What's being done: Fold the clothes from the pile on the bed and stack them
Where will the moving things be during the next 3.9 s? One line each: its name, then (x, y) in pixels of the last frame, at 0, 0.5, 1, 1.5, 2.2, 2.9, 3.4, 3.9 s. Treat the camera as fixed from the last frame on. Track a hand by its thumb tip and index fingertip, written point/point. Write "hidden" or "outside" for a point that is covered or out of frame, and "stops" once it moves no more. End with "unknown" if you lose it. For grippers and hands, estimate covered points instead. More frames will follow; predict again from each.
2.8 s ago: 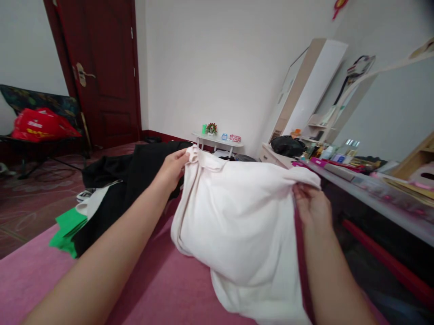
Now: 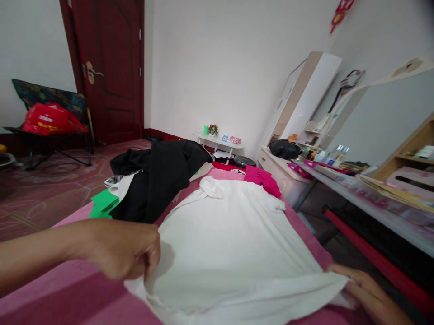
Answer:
white T-shirt: (234, 239) (237, 243) (240, 234) (241, 234) (244, 239) (248, 239) (233, 229) (230, 224)
right hand: (338, 274)/(336, 285) (255, 225)/(252, 226) unknown

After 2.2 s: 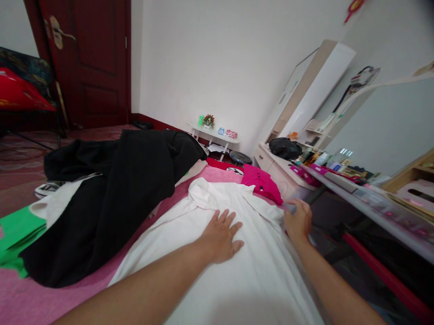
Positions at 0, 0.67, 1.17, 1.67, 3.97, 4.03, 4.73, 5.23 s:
white T-shirt: (241, 259) (244, 256) (229, 248) (225, 241) (221, 228) (220, 229) (225, 238) (225, 232)
right hand: (288, 211)/(285, 204) (271, 195)/(275, 187) (244, 199)/(242, 196) (246, 197)/(246, 195) (275, 189)/(278, 186) (273, 190)/(275, 187) (256, 195)/(259, 201) (252, 192)/(252, 189)

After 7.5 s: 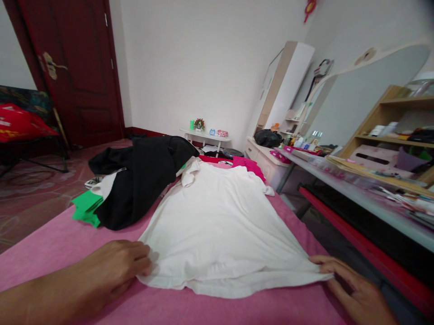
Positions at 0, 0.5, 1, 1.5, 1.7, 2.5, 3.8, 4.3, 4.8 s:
white T-shirt: (224, 217) (222, 220) (224, 215) (224, 212) (227, 208) (217, 210) (216, 208) (220, 200) (230, 199)
right hand: (323, 276)/(320, 276) (313, 281)/(314, 285) (231, 203)/(234, 191) (232, 190)/(231, 181) (233, 182)/(237, 177) (220, 185)/(223, 180) (216, 182)/(220, 180) (222, 169)/(222, 167) (231, 173)/(232, 172)

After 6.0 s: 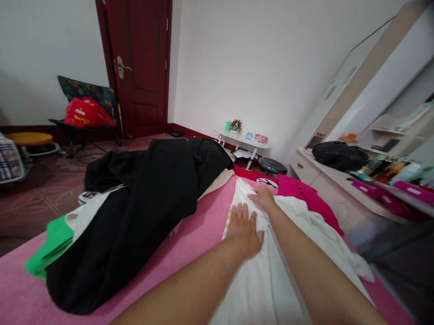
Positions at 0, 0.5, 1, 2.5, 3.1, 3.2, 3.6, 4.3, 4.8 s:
white T-shirt: (268, 257) (267, 257) (270, 253) (263, 264) (272, 257) (273, 261) (277, 264) (274, 263) (274, 262)
right hand: (249, 196)/(252, 193) (247, 189)/(246, 182) (255, 187)/(257, 189) (239, 179)/(240, 181) (278, 192)/(277, 191) (284, 201)/(286, 206) (282, 211)/(283, 214) (269, 212)/(272, 215) (284, 212)/(283, 201)

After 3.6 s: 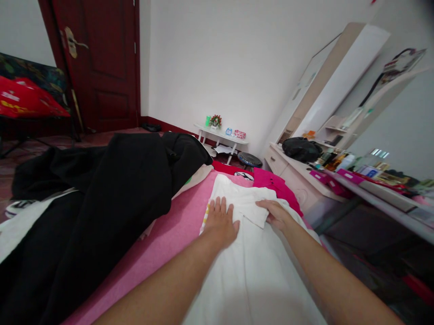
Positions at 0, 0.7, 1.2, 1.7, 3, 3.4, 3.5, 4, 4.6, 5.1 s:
white T-shirt: (251, 248) (248, 248) (248, 247) (249, 249) (257, 255) (257, 256) (254, 260) (253, 303) (269, 309) (260, 303)
right hand: (255, 201)/(256, 203) (245, 203)/(248, 205) (257, 201)/(256, 191) (260, 226)/(253, 221) (316, 229)/(318, 231) (320, 208)/(327, 205) (302, 204)/(309, 193) outside outside outside

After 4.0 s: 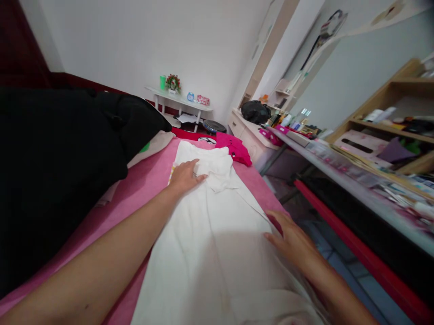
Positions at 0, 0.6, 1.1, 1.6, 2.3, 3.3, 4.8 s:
white T-shirt: (214, 221) (222, 219) (212, 213) (202, 201) (197, 198) (195, 202) (201, 199)
left hand: (205, 175)/(199, 161) (211, 164)/(207, 163) (217, 128)/(213, 128) (181, 156)/(180, 156) (176, 155)/(174, 150) (178, 159)/(170, 142) (202, 172)/(206, 167)
right hand: (267, 232)/(266, 214) (287, 255)/(301, 263) (257, 277)/(251, 268) (228, 193)/(228, 195) (204, 164)/(202, 160) unknown

